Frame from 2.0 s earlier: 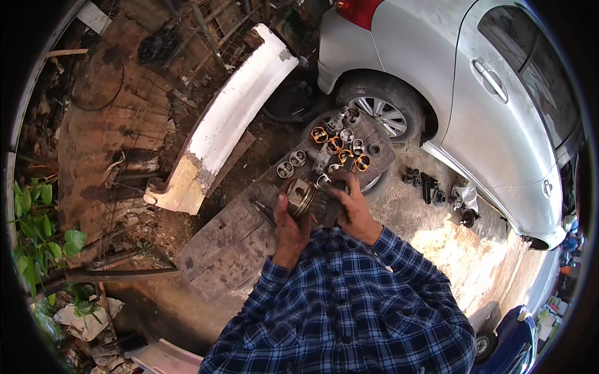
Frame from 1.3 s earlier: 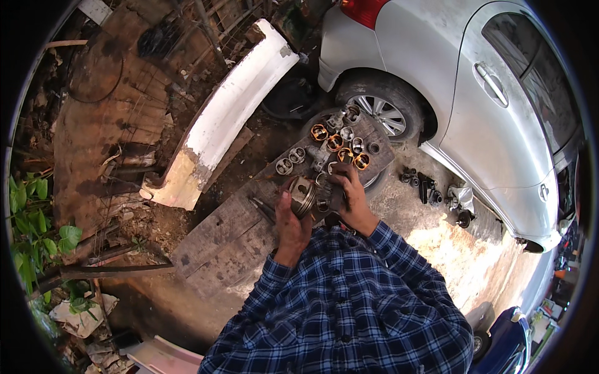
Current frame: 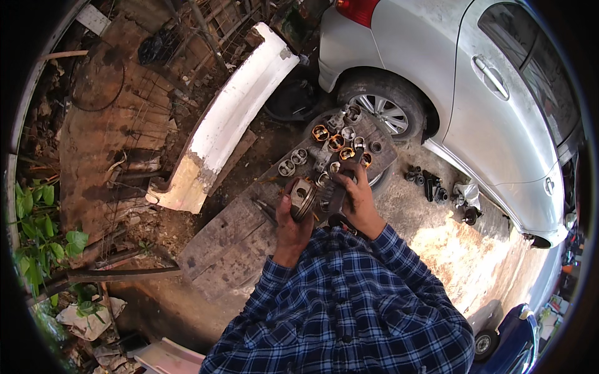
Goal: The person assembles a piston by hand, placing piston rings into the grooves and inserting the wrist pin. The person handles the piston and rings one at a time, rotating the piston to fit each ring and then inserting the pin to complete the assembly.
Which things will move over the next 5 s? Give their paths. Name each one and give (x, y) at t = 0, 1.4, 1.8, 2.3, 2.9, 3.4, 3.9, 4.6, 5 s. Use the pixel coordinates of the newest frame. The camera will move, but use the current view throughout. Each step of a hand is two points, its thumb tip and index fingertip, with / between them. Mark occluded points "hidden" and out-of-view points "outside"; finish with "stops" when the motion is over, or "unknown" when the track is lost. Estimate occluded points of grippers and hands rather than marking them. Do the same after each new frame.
metal piston: (302, 199) (301, 197) (302, 198) (304, 197) (304, 194) (313, 197) (313, 206) (303, 203) (301, 203)
wooden-handled wire brush: (341, 187) (341, 177) (341, 171) (357, 169) (359, 173) (360, 175) (353, 188) (327, 206) (326, 204)
left hand: (283, 196)/(300, 178) (283, 191)/(299, 180) (286, 192)/(300, 185) (284, 190)/(306, 178) (277, 191)/(304, 174) (292, 194)/(308, 177) (293, 189)/(311, 181) (284, 188)/(303, 187) (280, 189)/(299, 187)
right hand: (344, 199)/(333, 175) (334, 197)/(322, 184) (337, 191)/(323, 180) (365, 177)/(357, 151) (352, 189)/(375, 157) (353, 190)/(360, 166) (357, 176)/(344, 178) (330, 199)/(326, 184) (331, 195)/(328, 184)

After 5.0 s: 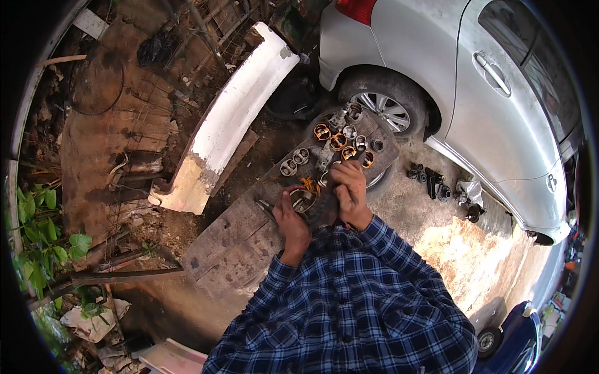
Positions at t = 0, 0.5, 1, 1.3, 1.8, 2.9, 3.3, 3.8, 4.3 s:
metal piston: (303, 203) (305, 202) (308, 207) (309, 212) (314, 210) stops
wooden-handled wire brush: (328, 204) (333, 199) (340, 192) (347, 186) (343, 203) (329, 236) (338, 198) (372, 170) (379, 182)
left hand: (281, 189)/(301, 187) (291, 191)/(304, 190) (287, 193)/(304, 190) (288, 193)/(306, 191) (300, 193)/(316, 190) (300, 195)/(313, 193) (301, 195)/(315, 194) (301, 200)/(320, 192) (302, 195)/(321, 192)
right hand: (333, 195)/(330, 184) (334, 190)/(331, 183) (342, 186)/(335, 176) (349, 175)/(348, 166) (345, 196)/(339, 183) (331, 224)/(324, 210) (338, 195)/(328, 184) (381, 157)/(373, 161) (389, 171)/(380, 165)

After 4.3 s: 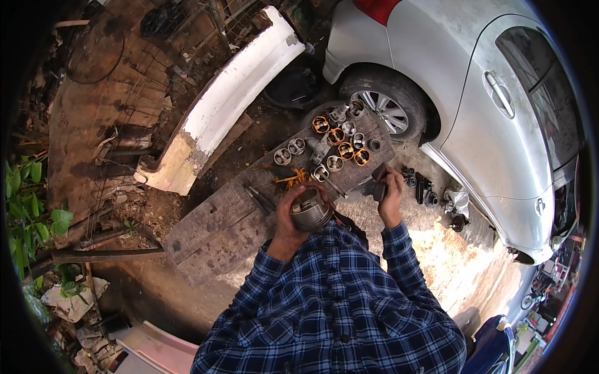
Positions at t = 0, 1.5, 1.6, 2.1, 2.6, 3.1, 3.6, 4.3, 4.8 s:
metal piston: (311, 210) (310, 204) (306, 201) (306, 201) (308, 203) (309, 207) (309, 189) (307, 197) (305, 204)
wooden-handled wire brush: (377, 184) (339, 194) (328, 228) (331, 223) (331, 219) (357, 167) (358, 177) (355, 178) (333, 211)
left hand: (301, 189)/(320, 188) (298, 191)/(310, 185) (298, 191)/(311, 185) (299, 191)/(311, 186) (298, 191)/(310, 186) (298, 194)/(314, 187) (286, 185)/(305, 175) (288, 180)/(307, 179) (317, 204)/(305, 186)
right hand: (388, 174)/(379, 167) (337, 197)/(330, 183) (332, 204)/(325, 190) (335, 202)/(324, 187) (333, 201)/(324, 192) (365, 153)/(353, 156) (359, 160)/(354, 157) (362, 167)/(351, 161) (346, 186)/(339, 180)

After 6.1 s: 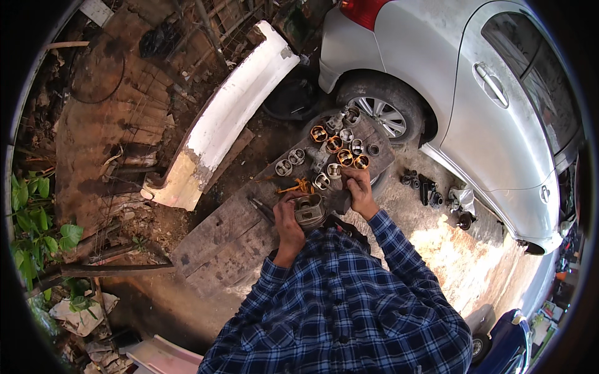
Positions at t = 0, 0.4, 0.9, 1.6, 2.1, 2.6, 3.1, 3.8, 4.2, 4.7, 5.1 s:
wooden-handled wire brush: (343, 194) (336, 224) (341, 209) (334, 207) (334, 222) (345, 197) (342, 198) (345, 208) (360, 196) (360, 202) (341, 210)
right hand: (344, 188)/(338, 176) (341, 196)/(336, 183) (345, 187)/(343, 182) (338, 191)/(332, 177) (337, 195)/(329, 183) (343, 194)/(336, 182) (340, 196)/(335, 187) (347, 196)/(339, 186) (365, 184)/(366, 187) (366, 188)/(362, 178) (345, 198)/(342, 191)

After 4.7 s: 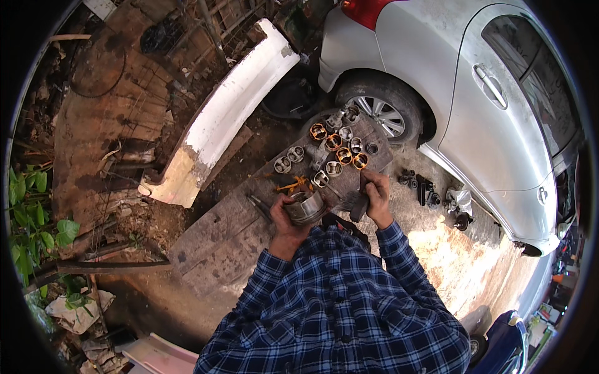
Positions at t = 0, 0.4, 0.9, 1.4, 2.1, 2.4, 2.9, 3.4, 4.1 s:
metal piston: (304, 208) (308, 210) (306, 209) (302, 205) (300, 197) (298, 197) (286, 198) (286, 202) (268, 207)
wooden-handled wire brush: (359, 199) (341, 206) (341, 196) (333, 211) (355, 186) (348, 187) (325, 188) (316, 198) (293, 217)
left hand: (291, 197)/(308, 189) (290, 196)/(303, 191) (291, 199)/(298, 194) (287, 198)/(291, 192) (290, 194)/(292, 185) (306, 209)/(290, 183) (259, 185)/(280, 177) (265, 181)/(284, 183) (250, 189)/(265, 190)
right hand: (366, 185)/(361, 175) (345, 194)/(342, 187) (340, 193)/(338, 182) (342, 192)/(339, 184) (362, 172)/(352, 170) (351, 177)/(346, 167) (327, 201)/(331, 175) (320, 210)/(318, 183) (317, 204)/(287, 195)

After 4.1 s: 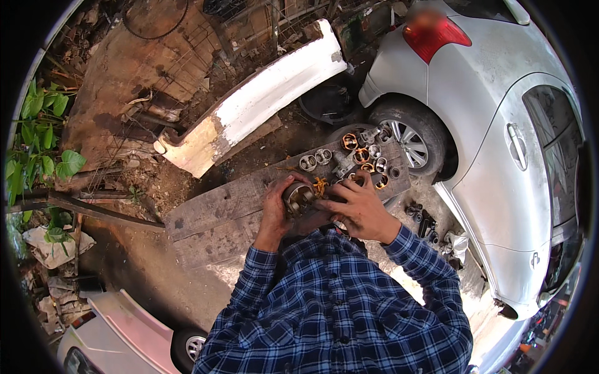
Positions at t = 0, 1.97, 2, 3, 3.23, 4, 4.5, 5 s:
metal piston: (299, 197) (252, 192) (252, 192) (290, 197) (300, 194) (296, 183) (302, 184) (297, 175)
wooden-handled wire brush: (320, 213) (322, 163) (322, 161) (349, 175) (353, 175) (330, 221) (325, 224) (343, 197)
left hand: (286, 175)/(300, 180) (234, 171)/(255, 169) (234, 171)/(257, 168) (271, 175)/(298, 172) (279, 176)/(305, 171) (300, 182)/(289, 175) (317, 190)/(288, 175) (307, 188)/(276, 170)
right hand: (345, 207)/(322, 191) (325, 166)/(328, 151) (327, 164)/(330, 150) (357, 171)/(348, 162) (361, 177)/(352, 167) (337, 243)/(325, 189) (334, 244)/(318, 188) (371, 190)/(312, 189)

